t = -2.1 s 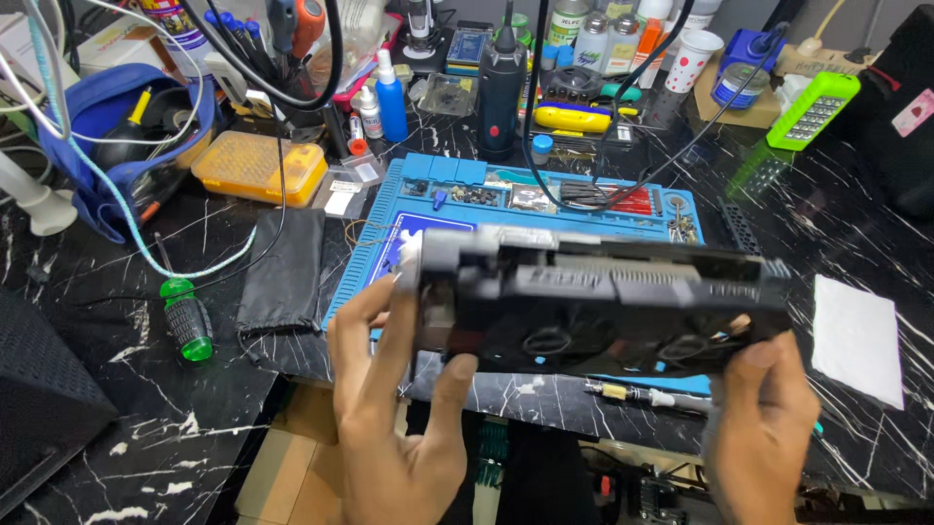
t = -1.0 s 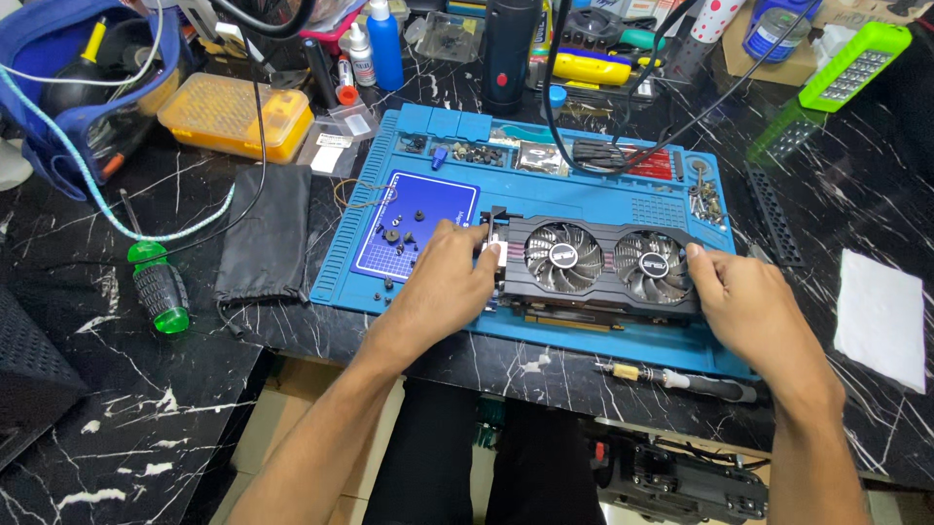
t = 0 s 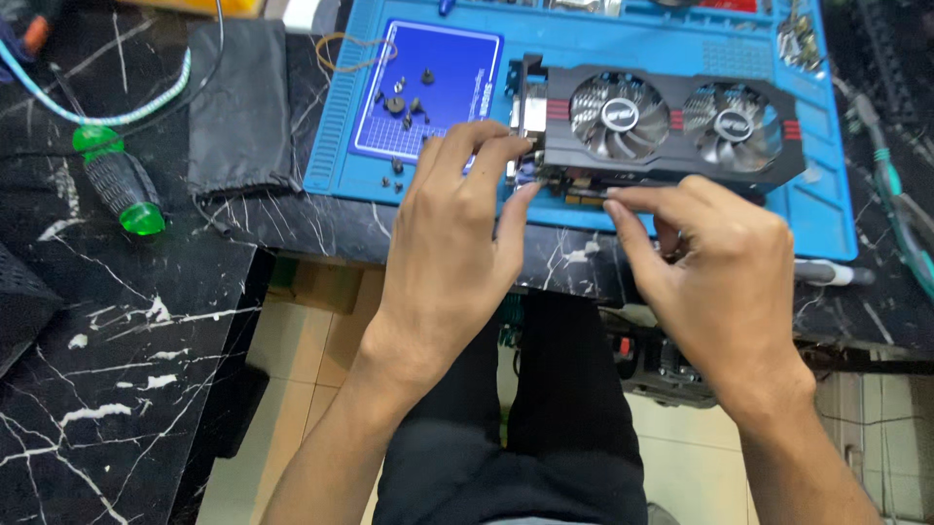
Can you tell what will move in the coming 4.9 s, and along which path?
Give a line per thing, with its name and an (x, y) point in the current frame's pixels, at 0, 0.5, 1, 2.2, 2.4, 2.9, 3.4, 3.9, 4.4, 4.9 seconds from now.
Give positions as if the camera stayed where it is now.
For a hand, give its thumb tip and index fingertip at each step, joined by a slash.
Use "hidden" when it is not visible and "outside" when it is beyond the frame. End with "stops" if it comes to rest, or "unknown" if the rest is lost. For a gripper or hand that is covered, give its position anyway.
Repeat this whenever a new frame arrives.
black ASUS dual-fan graphics card: (660, 131) (653, 129) (651, 127) (644, 121) (652, 123) (654, 125) (662, 105) (690, 100) (681, 99) (663, 118)
left hand: (530, 187)/(525, 144) (539, 176)/(526, 146) (539, 175)/(521, 144) (529, 131)/(552, 112) (514, 136)/(541, 140) (530, 194)/(537, 141) (557, 172)/(557, 85) (592, 168)/(593, 73) (547, 166)/(563, 83) (527, 196)/(536, 124)
right hand: (616, 202)/(615, 197) (593, 199)/(591, 197) (589, 194)/(586, 195) (594, 148)/(602, 133) (593, 152)/(605, 136) (599, 163)/(609, 140) (663, 110)/(672, 97) (698, 112)/(702, 98) (647, 129)/(657, 115) (602, 161)/(605, 146)

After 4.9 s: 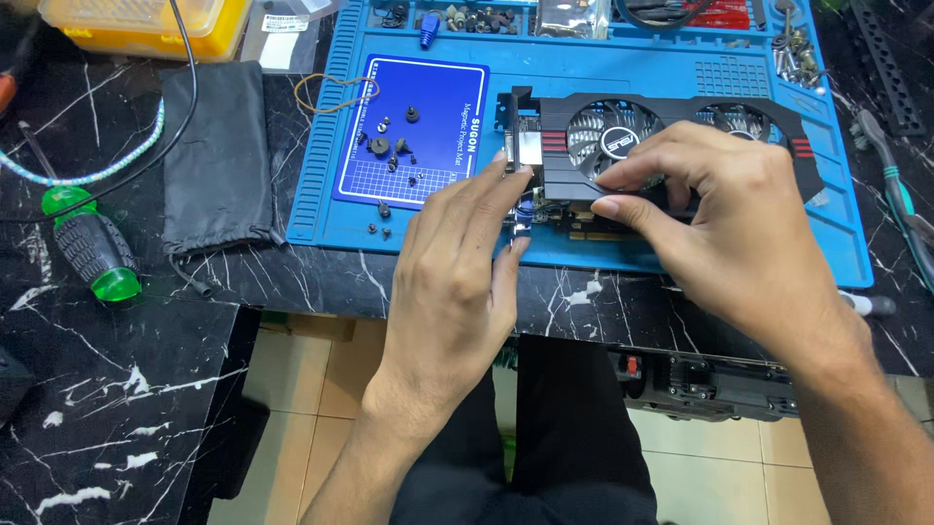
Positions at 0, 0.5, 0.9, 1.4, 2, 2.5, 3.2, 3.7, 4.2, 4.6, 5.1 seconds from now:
black ASUS dual-fan graphics card: (660, 157) (663, 158) (659, 176) (673, 153) (808, 202) (822, 130) (716, 134) (668, 168) stops
black and grey precision screwdriver: (854, 303) (854, 303) (854, 303) (854, 303) (854, 303) (854, 303) (854, 303) (854, 303) (821, 315) outside outside
left hand: (519, 241)/(524, 171) (553, 244)/(529, 158) (575, 170)/(486, 116) (580, 134)/(520, 106) (704, 350)/(721, 364) (656, 288)/(600, 200) (571, 225)/(522, 205) (556, 229)/(515, 213) (603, 239)/(570, 188) (684, 283)/(710, 251) (696, 193)/(668, 142)
right hand: (597, 202)/(598, 187) (603, 213)/(604, 180) (746, 179)/(782, 111) (780, 136)/(779, 133) outside/(916, 77) outside (775, 234)/(864, 115) (713, 249)/(791, 172) (742, 322)/(758, 301) (783, 289)/(798, 257) (925, 51)/outside

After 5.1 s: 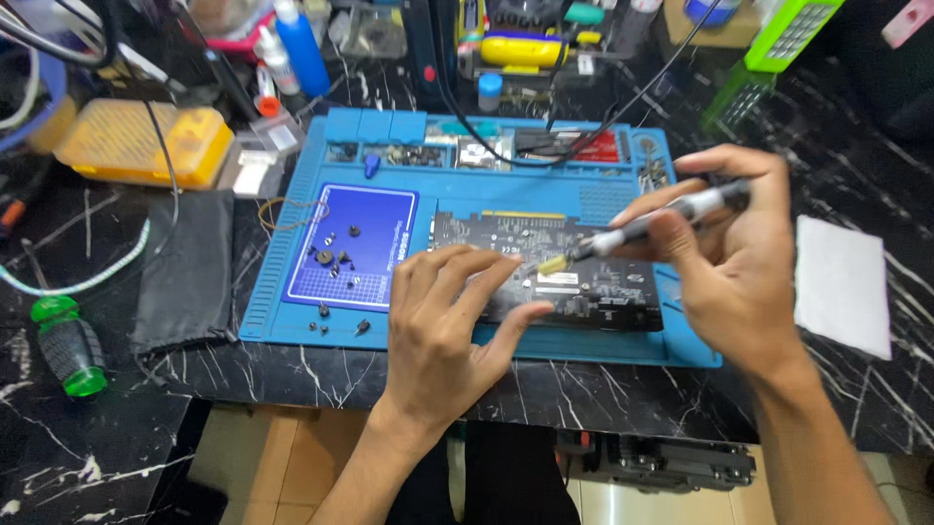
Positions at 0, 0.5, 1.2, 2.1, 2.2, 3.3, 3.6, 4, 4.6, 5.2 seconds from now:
black and grey precision screwdriver: (642, 229) (610, 205) (574, 223) (555, 214) (557, 197) (567, 197) (579, 195) (567, 210) (580, 211) (588, 215)
left hand: (546, 302)/(520, 266) (556, 324)/(519, 281) (554, 326)/(526, 280) (540, 274)/(531, 221) (555, 246)/(564, 228) (558, 233)/(582, 237) (567, 233)/(552, 230) (572, 233)/(589, 201) (573, 243)/(589, 218) (567, 238)/(589, 233)
right hand: (658, 217)/(690, 174) (643, 211)/(676, 170) (591, 250)/(599, 227) (525, 200)/(553, 178) (537, 208)/(531, 185) (561, 231)/(523, 169) (538, 218)/(549, 147) (544, 234)/(506, 157) (547, 231)/(508, 166) (545, 244)/(509, 170)

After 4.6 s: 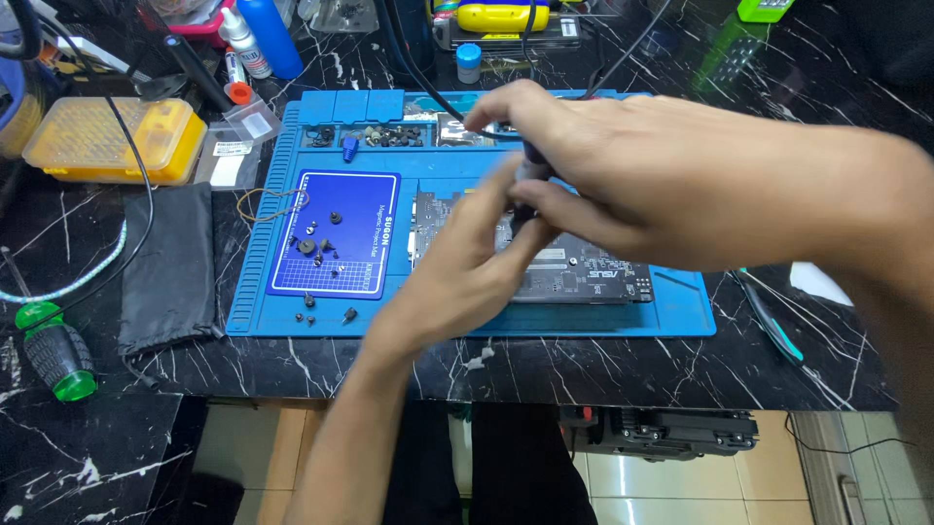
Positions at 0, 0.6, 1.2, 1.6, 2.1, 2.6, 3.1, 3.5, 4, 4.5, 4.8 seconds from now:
black and grey precision screwdriver: (531, 175) (534, 178) (543, 160) (539, 169) (545, 177) (545, 185) (559, 180) (561, 182) (595, 184) (693, 215) (675, 246)
left hand: (552, 215)/(569, 188) (547, 211)/(570, 204) (559, 204)/(557, 153) (551, 197)/(507, 171) (527, 290)/(518, 243) (517, 273)/(516, 248) (518, 272)/(518, 253) (513, 265)/(521, 249) (518, 258)/(516, 247) (520, 261)/(524, 246) (511, 268)/(510, 260)
right hand: (524, 204)/(481, 139) (522, 218)/(482, 143) (522, 186)/(495, 139) (508, 198)/(514, 155) (514, 208)/(529, 164) (562, 219)/(519, 169) (552, 203)/(534, 167) (575, 213)/(533, 165) (579, 192)/(587, 154) (747, 180)/(771, 174) (744, 218)/(739, 246)

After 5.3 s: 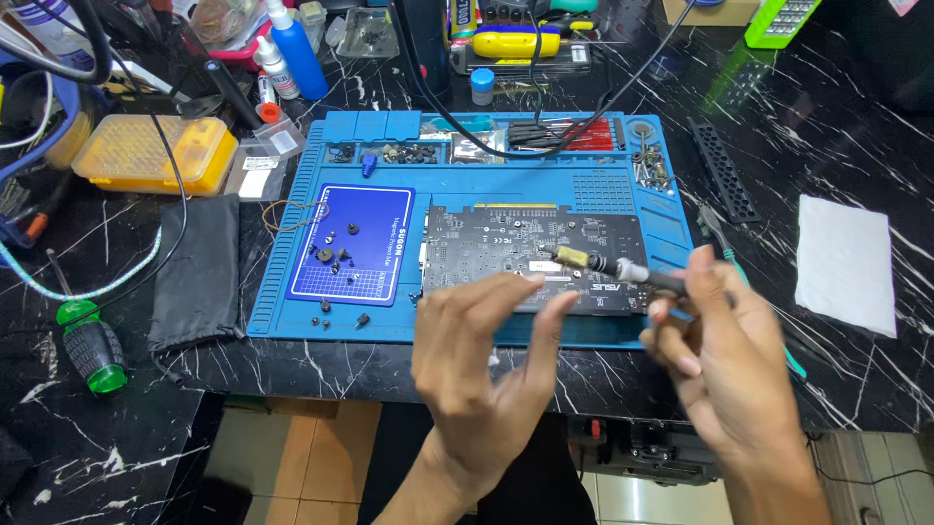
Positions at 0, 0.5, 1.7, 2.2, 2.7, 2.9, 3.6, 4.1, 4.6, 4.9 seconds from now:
black and grey precision screwdriver: (642, 276) (683, 221) (581, 141) (602, 151) (589, 156) (598, 155) (613, 145) (620, 125) (610, 136) (575, 147)
left hand: (571, 291)/(539, 284) (588, 308)/(542, 260) (584, 314)/(540, 264) (577, 205)/(571, 138) (609, 153)/(572, 158) (622, 158)/(639, 132) (622, 158)/(619, 177) (625, 160)/(654, 139) (630, 164)/(645, 153) (609, 184)/(590, 148)
right hand: (703, 254)/(687, 287) (714, 199)/(752, 203) (577, 140)/(568, 116) (577, 138)/(593, 113) (585, 109)/(600, 85) (601, 91)/(623, 74) (599, 140)/(576, 112) (611, 128)/(586, 80) (597, 135)/(571, 100) (573, 147)/(569, 116)

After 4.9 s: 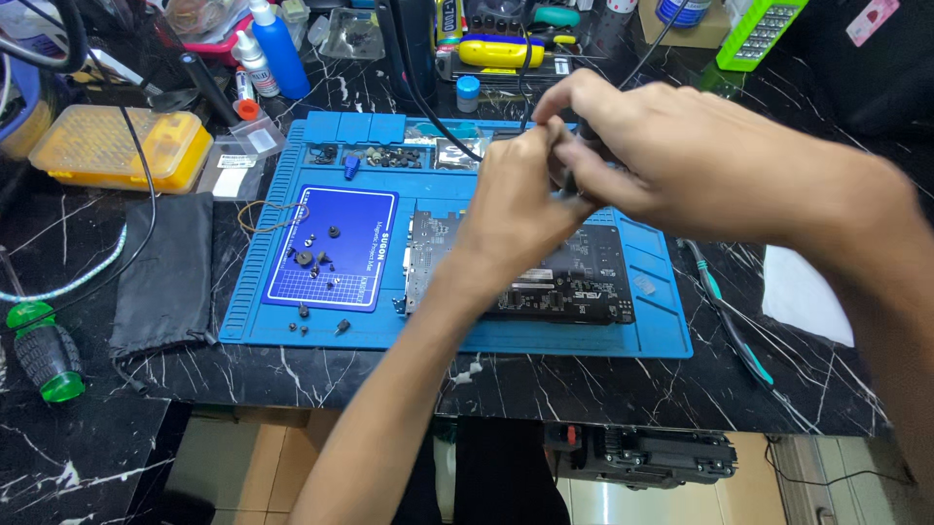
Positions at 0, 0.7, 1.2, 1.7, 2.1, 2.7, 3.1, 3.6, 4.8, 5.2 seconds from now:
black and grey precision screwdriver: (566, 157) (602, 159) (618, 159) (698, 168) (642, 243) (625, 275) (666, 275) (677, 280) (603, 216) (610, 211)
left hand: (598, 194)/(580, 159) (556, 234)/(563, 195) (557, 231)/(566, 200) (543, 210)/(551, 170) (513, 240)/(510, 210) (528, 268)/(534, 244) (521, 274)/(514, 243) (594, 326)/(558, 276) (567, 289)/(558, 229) (608, 234)/(635, 220)
right hand: (567, 157)/(561, 127) (589, 161)/(597, 127) (608, 162)/(615, 124) (717, 141)/(740, 143) (688, 251)/(709, 246) (643, 294)/(663, 284) (696, 275)/(720, 268) (704, 268)/(735, 267) (568, 220)/(605, 180) (588, 204)/(578, 156)

